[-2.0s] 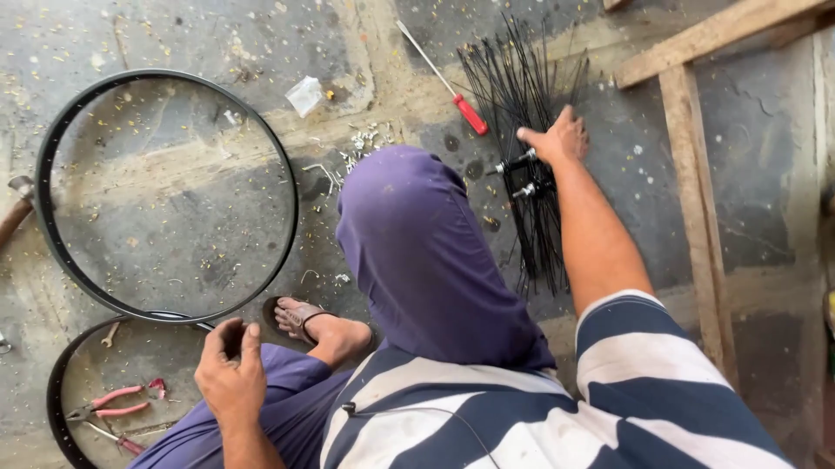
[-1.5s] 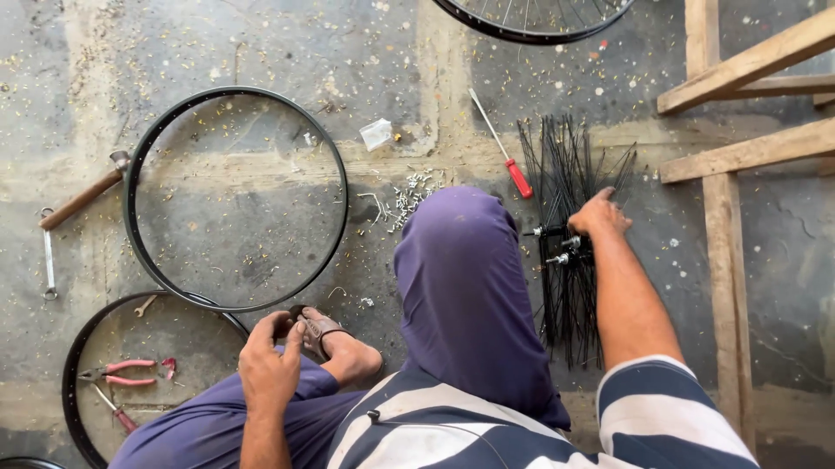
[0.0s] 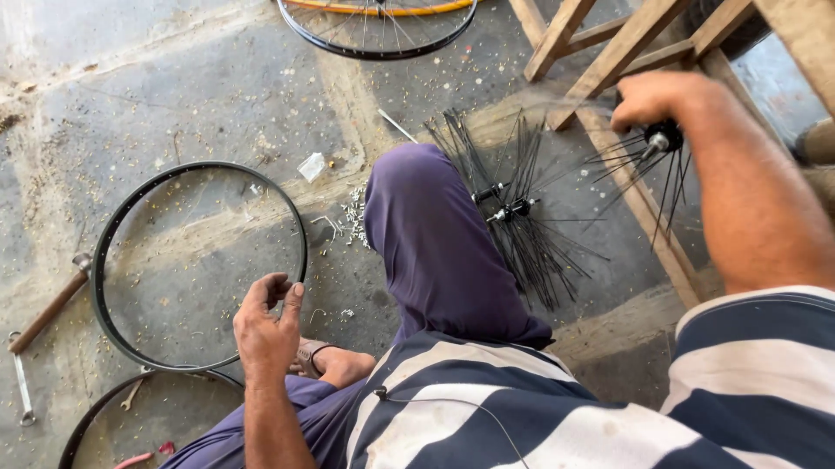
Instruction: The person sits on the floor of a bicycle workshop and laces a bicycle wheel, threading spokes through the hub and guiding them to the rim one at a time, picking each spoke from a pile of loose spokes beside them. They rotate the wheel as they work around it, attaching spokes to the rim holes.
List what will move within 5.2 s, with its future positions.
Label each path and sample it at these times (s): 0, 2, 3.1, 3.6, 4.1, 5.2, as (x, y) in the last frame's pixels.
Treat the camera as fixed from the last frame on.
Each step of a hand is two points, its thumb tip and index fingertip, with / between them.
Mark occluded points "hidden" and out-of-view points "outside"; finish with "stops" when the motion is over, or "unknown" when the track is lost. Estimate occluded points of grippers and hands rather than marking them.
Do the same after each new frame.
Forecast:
black wheel hub with spokes: (661, 135) (143, 295) (16, 398) (6, 376) (78, 351) (151, 322)
left hand: (298, 285)/(282, 276) (2, 197)/(0, 203) outside outside outside (148, 334)/(159, 343)
right hand: (618, 131)/(633, 120) (183, 353)/(183, 290) (20, 368)/(30, 353) (103, 406)/(12, 379) (185, 354)/(196, 344) (193, 359)/(212, 355)

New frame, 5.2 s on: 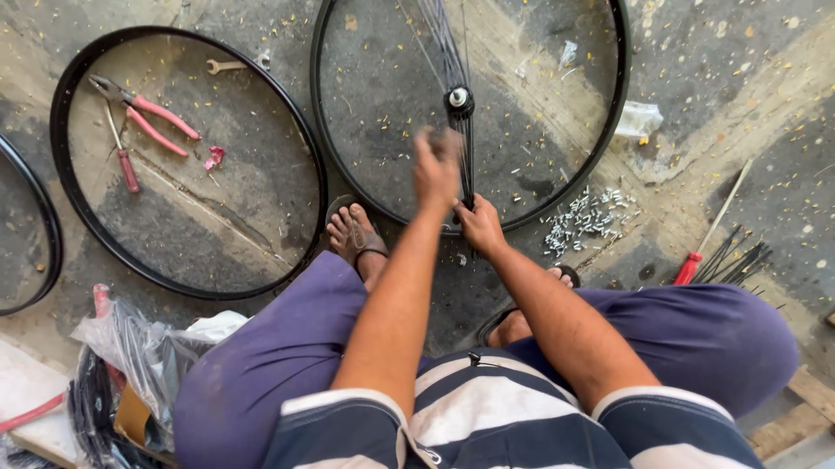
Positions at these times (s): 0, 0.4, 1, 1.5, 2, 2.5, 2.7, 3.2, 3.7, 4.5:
black wheel hub with spokes: (458, 102) (427, 105) (409, 116) (403, 109) (393, 108) (384, 113) (393, 110) (392, 114) (382, 112) (371, 115)
left hand: (454, 126)/(430, 119) (440, 153)/(421, 138) (409, 165)/(409, 152) (400, 163)/(397, 155) (381, 168)/(375, 151) (395, 162)/(391, 153) (407, 156)/(405, 155) (389, 156)/(393, 152) (381, 157)/(389, 156) (362, 158)/(351, 141)
right hand: (444, 190)/(453, 200) (432, 174)/(436, 163) (391, 130)/(391, 126) (396, 130)/(408, 124) (354, 124)/(356, 130) (382, 131)/(388, 116) (400, 111)/(402, 114) (402, 131)/(406, 122) (394, 131)/(394, 124) (363, 139)/(366, 130)

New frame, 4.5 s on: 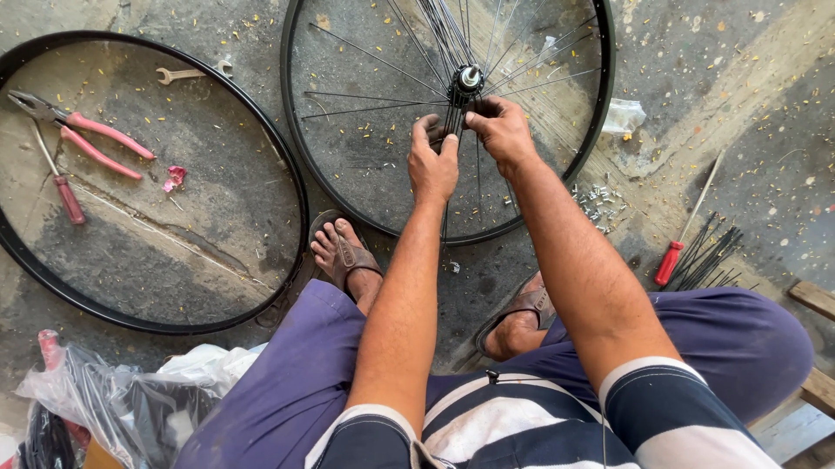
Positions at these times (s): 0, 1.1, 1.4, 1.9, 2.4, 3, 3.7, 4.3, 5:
black wheel hub with spokes: (467, 82) (451, 85) (447, 86) (439, 87) (433, 89) (427, 91) (428, 85) (435, 81) hidden
black bicycle rim: (446, 78) (446, 78) (446, 78) (446, 78) (446, 78) (446, 78) (446, 78) (453, 40) (410, 109)
left hand: (452, 133)/(435, 114) (440, 137)/(436, 137) (443, 141)/(435, 141) (422, 149)/(416, 138) (423, 151)/(419, 140) (420, 139)/(406, 138) (453, 160)/(441, 152) (465, 159)/(450, 139) (459, 167)/(437, 143)
right hand: (458, 110)/(460, 100) (441, 130)/(445, 110) (436, 125)/(440, 108) (456, 116)/(466, 80) (421, 130)/(439, 113) (417, 124)/(434, 109) (538, 148)/(582, 137) (628, 102)/(636, 117) (679, 171)/(649, 184)

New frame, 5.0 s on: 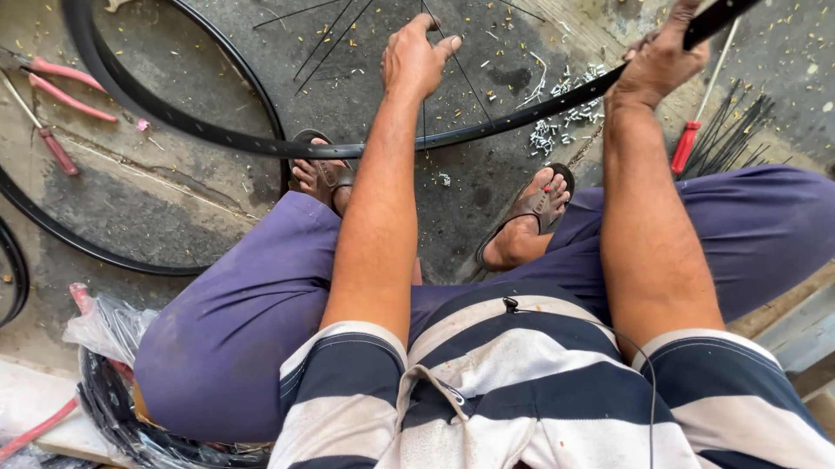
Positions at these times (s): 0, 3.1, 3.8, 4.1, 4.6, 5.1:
black bicycle rim: (411, 13) outside outside outside outside outside
left hand: (462, 36)/(436, 15) (469, 76)/(505, 39) (481, 51)/(511, 10) (481, 50)/(514, 9) (481, 85)/(516, 39) (511, 82)/(541, 43)
right hand: outside/(677, 11) outside (582, 99)/(569, 64) (581, 75)/(575, 63) (603, 47)/(606, 43) (632, 88)/(631, 74)

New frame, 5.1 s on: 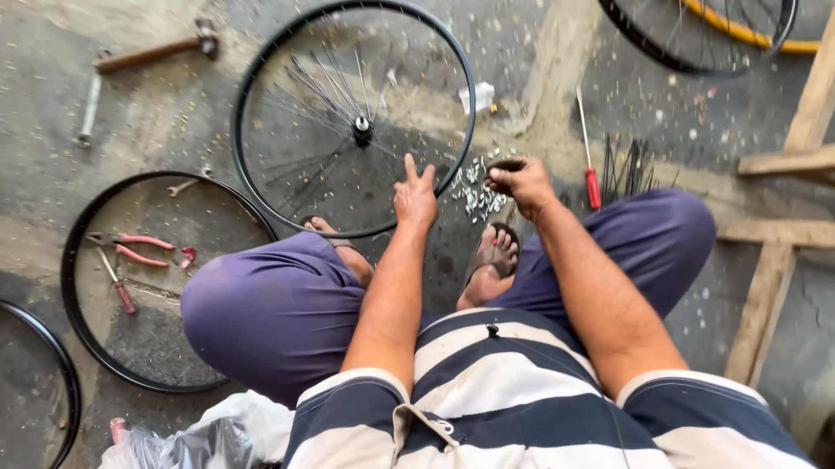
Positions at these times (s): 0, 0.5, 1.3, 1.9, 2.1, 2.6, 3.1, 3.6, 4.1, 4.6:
black wheel hub with spokes: (361, 129) (352, 133) (353, 122) (352, 122) (352, 122) (351, 123) (351, 123) (350, 124) (353, 118) (348, 116)
black bicycle rim: (354, 119) (340, 126) (340, 115) (340, 112) (340, 112) (341, 114) (340, 115) (340, 116) (346, 101) (350, 96)
left hand: (423, 188)/(432, 161) (416, 196)/(426, 169) (418, 188)/(428, 160) (417, 189)/(427, 160) (416, 191)/(427, 160) (417, 191)/(427, 158) (417, 192)/(427, 159) (415, 194)/(427, 158) (450, 188)/(432, 172) (458, 168)/(446, 154)
right hand: (488, 169)/(486, 162) (454, 189)/(458, 183) (455, 177)/(456, 171) (455, 166)/(453, 179) (452, 161)/(452, 179) (451, 158)/(456, 181) (456, 156)/(457, 184) (454, 156)/(452, 183) (462, 152)/(461, 149) (463, 167)/(463, 163)

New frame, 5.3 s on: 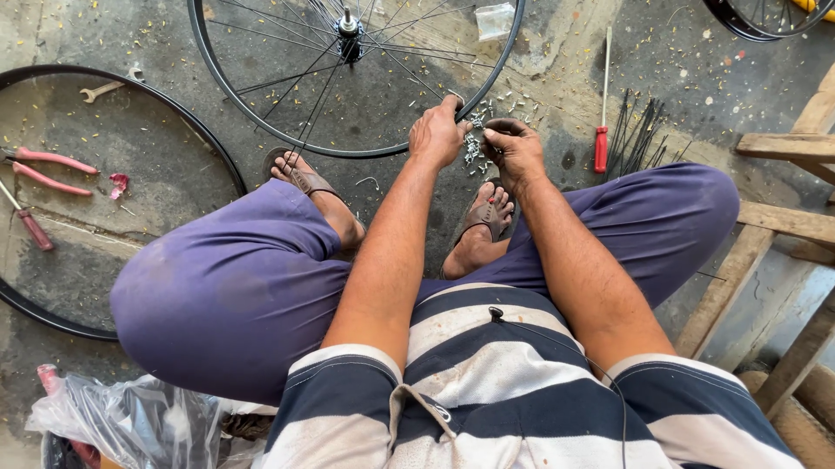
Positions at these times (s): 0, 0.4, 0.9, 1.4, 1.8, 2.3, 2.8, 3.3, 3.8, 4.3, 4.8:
black wheel hub with spokes: (348, 36) (344, 38) (340, 39) (338, 39) (336, 40) (338, 29) (321, 26) (337, 16) (337, 11) (335, 14) (333, 17)
black bicycle rim: (356, 10) (353, 13) (349, 14) (348, 13) (347, 9) (349, 0) outside outside (360, 1) (350, 7) (347, 9)
left hand: (470, 124)/(456, 106) (466, 125)/(452, 108) (462, 127)/(448, 112) (460, 126)/(446, 113) (460, 127)/(445, 113) (458, 115)/(445, 104) (442, 117)/(430, 101) (407, 63)/(383, 56) (343, 49)/(343, 48) (341, 68)/(316, 42) (358, 61)/(304, 35)
right hand: (481, 122)/(485, 113) (471, 124)/(474, 116) (472, 107)/(464, 130) (472, 105)/(465, 131) (468, 105)/(462, 130) (469, 94)/(462, 118) (454, 93)/(447, 120) (464, 95)/(468, 101) (464, 96)/(469, 102) (450, 113)/(460, 128) (446, 119)/(456, 131)

